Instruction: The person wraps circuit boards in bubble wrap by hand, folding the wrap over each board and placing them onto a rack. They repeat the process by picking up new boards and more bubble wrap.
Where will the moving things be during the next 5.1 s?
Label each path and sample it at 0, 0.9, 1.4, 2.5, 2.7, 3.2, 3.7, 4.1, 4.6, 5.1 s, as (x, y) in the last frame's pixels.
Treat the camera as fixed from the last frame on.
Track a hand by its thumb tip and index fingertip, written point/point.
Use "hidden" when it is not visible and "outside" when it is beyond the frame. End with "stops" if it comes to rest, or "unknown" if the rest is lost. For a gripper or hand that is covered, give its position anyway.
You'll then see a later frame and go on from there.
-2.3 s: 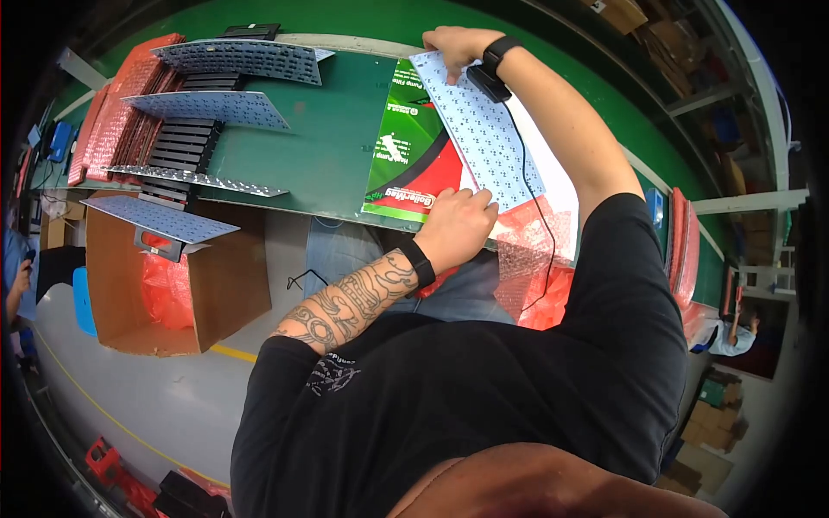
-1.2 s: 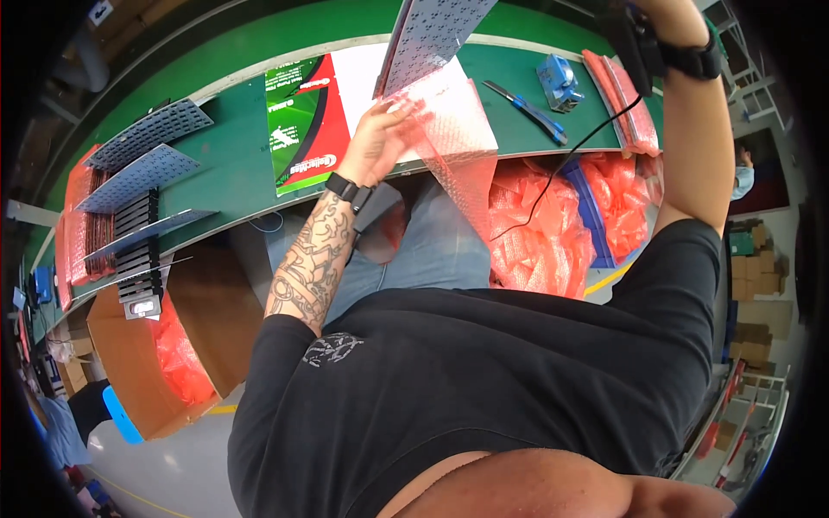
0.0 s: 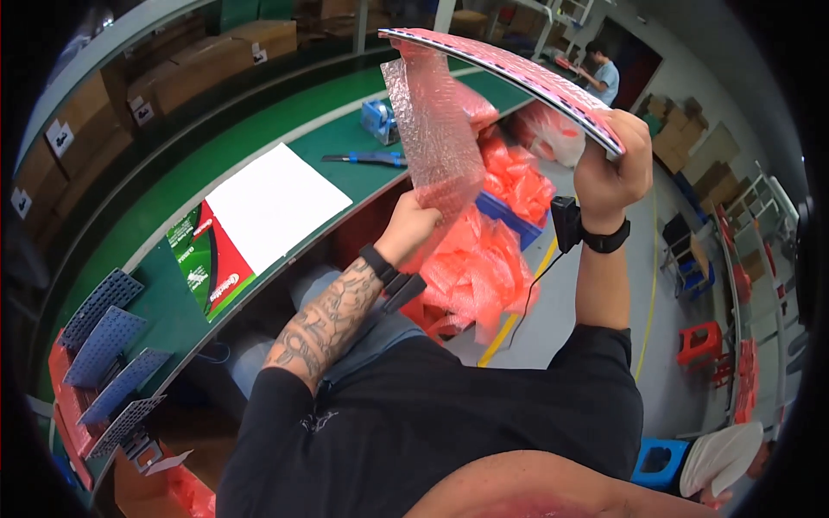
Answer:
stack of light blue circuit boards: (512, 71) (203, 143) (233, 216) (258, 253) (247, 238) (249, 233) (239, 208) (254, 210) (256, 234) (256, 229)
long pink bubble wrap strip: (438, 136) (282, 242) (294, 282) (303, 289) (291, 287) (281, 276) (284, 243) (282, 242) (296, 271) (294, 272)
left hand: (438, 214)/(451, 186) (273, 258)/(275, 225) (276, 278)/(280, 259) (258, 280)/(279, 275) (254, 282)/(276, 277) (248, 289)/(277, 278) (159, 218)/(167, 211) (182, 186)/(190, 187) (250, 300)/(270, 300) (273, 284)/(286, 280)
right hand: (591, 116)/(599, 115) (216, 121)/(199, 113) (264, 236)/(244, 227) (312, 246)/(317, 243) (307, 250)/(307, 262) (291, 250)/(290, 259) (283, 218)/(297, 216) (288, 223)/(302, 218) (303, 247)/(301, 256) (322, 255)/(326, 248)

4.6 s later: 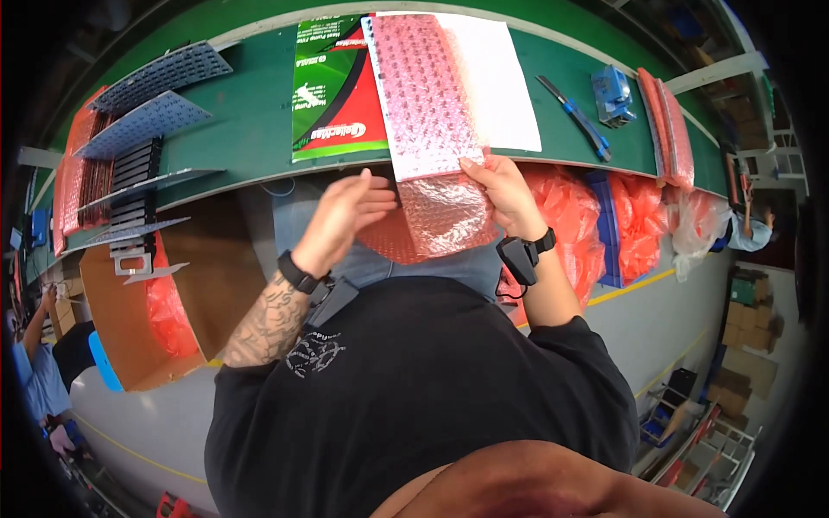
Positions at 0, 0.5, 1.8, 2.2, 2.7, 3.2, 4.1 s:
stack of light blue circuit boards: (421, 93) (427, 90) (403, 98) (420, 99) (400, 109) (392, 111) (407, 108)
long pink bubble wrap strip: (438, 168) (438, 171) (424, 186) (424, 159) (407, 158) (397, 157) (415, 159)
light blue circuit board: (150, 186) (150, 186) (467, 85) (513, 63) (494, 55) (485, 45) (512, 55)
left hand: (366, 165)/(385, 175) (403, 163)/(420, 170) (394, 166)/(417, 179) (377, 171)/(383, 190) (370, 19)/(341, 30) (374, 21)/(350, 27) (387, 16)/(364, 20)
right hand: (467, 153)/(455, 157) (485, 187)/(491, 179) (500, 112)/(510, 86) (534, 82)/(540, 71) (513, 68)/(526, 59) (507, 50)/(519, 40) (434, 49)/(444, 38)

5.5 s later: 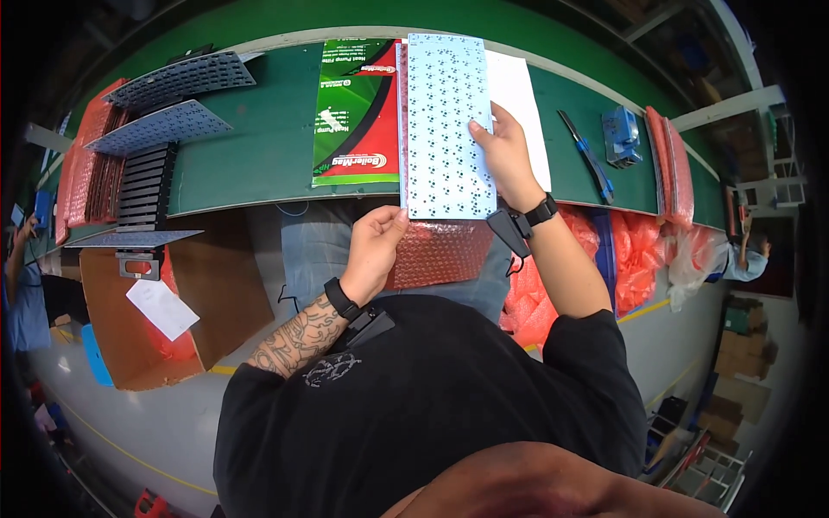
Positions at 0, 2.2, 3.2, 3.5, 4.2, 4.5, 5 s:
stack of light blue circuit boards: (403, 129) (465, 55) (432, 99) (438, 116) (429, 132) (430, 140) (453, 131)
long pink bubble wrap strip: (440, 249) (482, 214) (443, 179) (438, 161) (429, 175) (431, 175) (465, 160)
light blue circuit board: (448, 127) (481, 79) (412, 116) hidden hidden hidden (448, 135)
left hand: (405, 212)/(416, 215) (458, 187)/(465, 181) (449, 203)/(460, 189) (437, 218)/(449, 204) (417, 223)/(430, 216) (409, 207)/(418, 204) (450, 192)/(440, 191)
right hand: (470, 123)/(473, 103) outside (457, 162)/(454, 131) (440, 198)/(444, 162) (452, 226)/(453, 178) (458, 215)/(454, 180) (462, 200)/(470, 167)

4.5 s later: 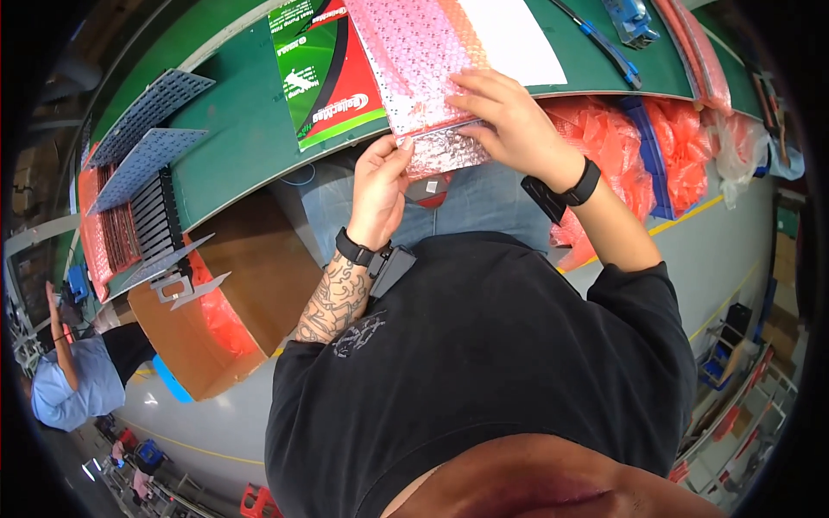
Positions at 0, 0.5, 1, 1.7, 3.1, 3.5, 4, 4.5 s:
stack of light blue circuit boards: (412, 62) (431, 44) (444, 36) (397, 45) (414, 26) stops
long pink bubble wrap strip: (425, 97) (454, 70) (461, 67) (405, 66) (449, 55) stops
light blue circuit board: hidden (418, 46) (444, 30) hidden hidden hidden hidden hidden
crumpled pink bubble wrap sheet: hidden hidden hidden hidden (475, 214) (507, 216) (641, 259) (676, 246)
left hand: (409, 138)/(420, 131) (440, 107)/(429, 110) (460, 87)/(442, 65) (405, 132)/(383, 137) (378, 104)/(371, 75) (450, 83)/(436, 57) (625, 228)/(633, 201) (645, 159)/(665, 153)
right hand: (467, 130)/(448, 94) (465, 114)/(458, 75) (469, 98)/(471, 46) (435, 114)/(432, 94) (466, 232)/(472, 232) (530, 225)/(527, 223) (680, 271)/(681, 246) (716, 266)/(717, 241)

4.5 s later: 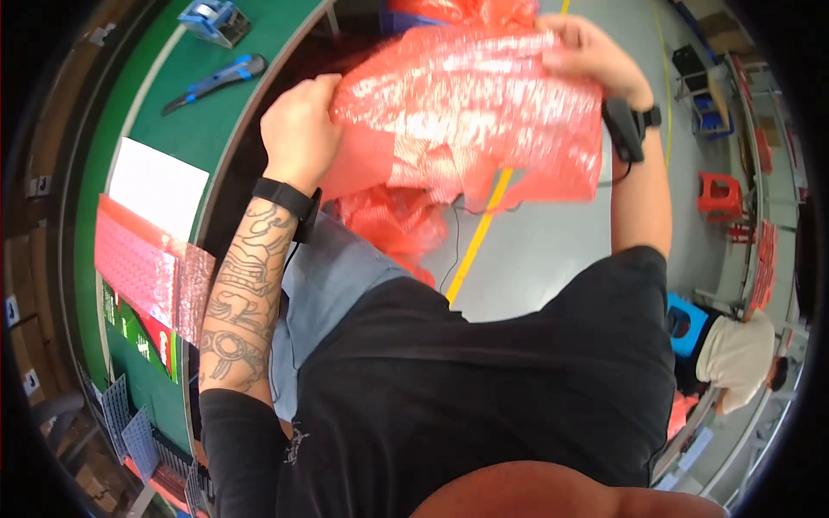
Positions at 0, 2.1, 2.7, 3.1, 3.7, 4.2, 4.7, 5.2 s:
crumpled pink bubble wrap sheet: (466, 117) (564, 157) (507, 202) (344, 280) (235, 292) (199, 332) (181, 332) (178, 325)
left hand: (331, 100)/(337, 67) outside (442, 267)/(494, 274) (288, 340)/(283, 336) (258, 307)/(254, 294) (204, 340)/(198, 326) (182, 334)/(178, 319) (175, 334)/(170, 317)
right hand: (546, 66)/(518, 40) (609, 99)/(595, 89) (502, 115)/(477, 95) (299, 202)/(288, 189) (263, 289)/(204, 265) (185, 285)/(160, 296) (167, 294)/(157, 306) (163, 286)/(156, 290)

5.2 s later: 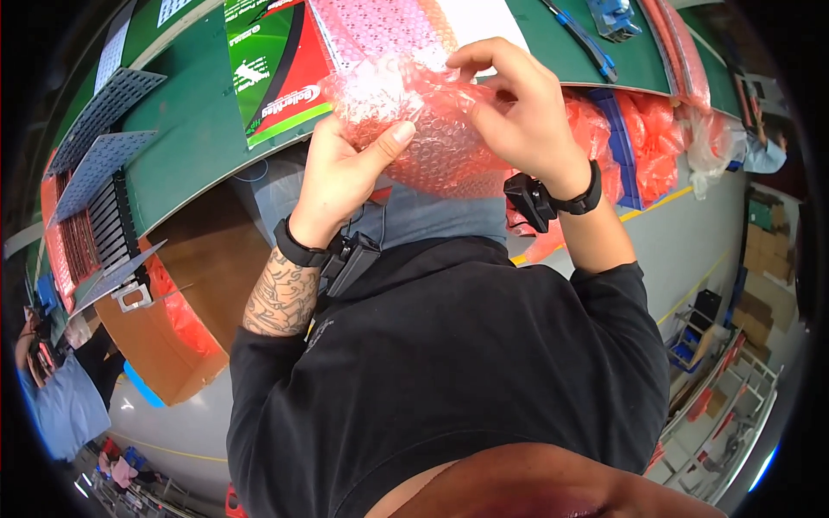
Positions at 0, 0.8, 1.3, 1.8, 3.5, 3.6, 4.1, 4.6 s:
crumpled pink bubble wrap sheet: (417, 123) (415, 115) (417, 120) (437, 120) (438, 108) (436, 105) (429, 99) (398, 107)
light blue circuit board: (176, 8) (176, 8) (176, 8) (176, 8) (176, 8) (176, 8) (176, 8) outside
left hand: (406, 126)/(407, 104) (426, 112)/(416, 80) (426, 127)/(427, 105) (425, 124)/(421, 100) (372, 98)/(367, 70) (366, 102)/(360, 67) (349, 107)/(342, 80) (324, 102)/(317, 86)
right hand: (461, 86)/(456, 78) (466, 113)/(443, 97) (484, 129)/(465, 114) (457, 50)/(470, 46) (461, 8)/(449, 12) (459, 1)/(445, 6) outside/(436, 5) outside

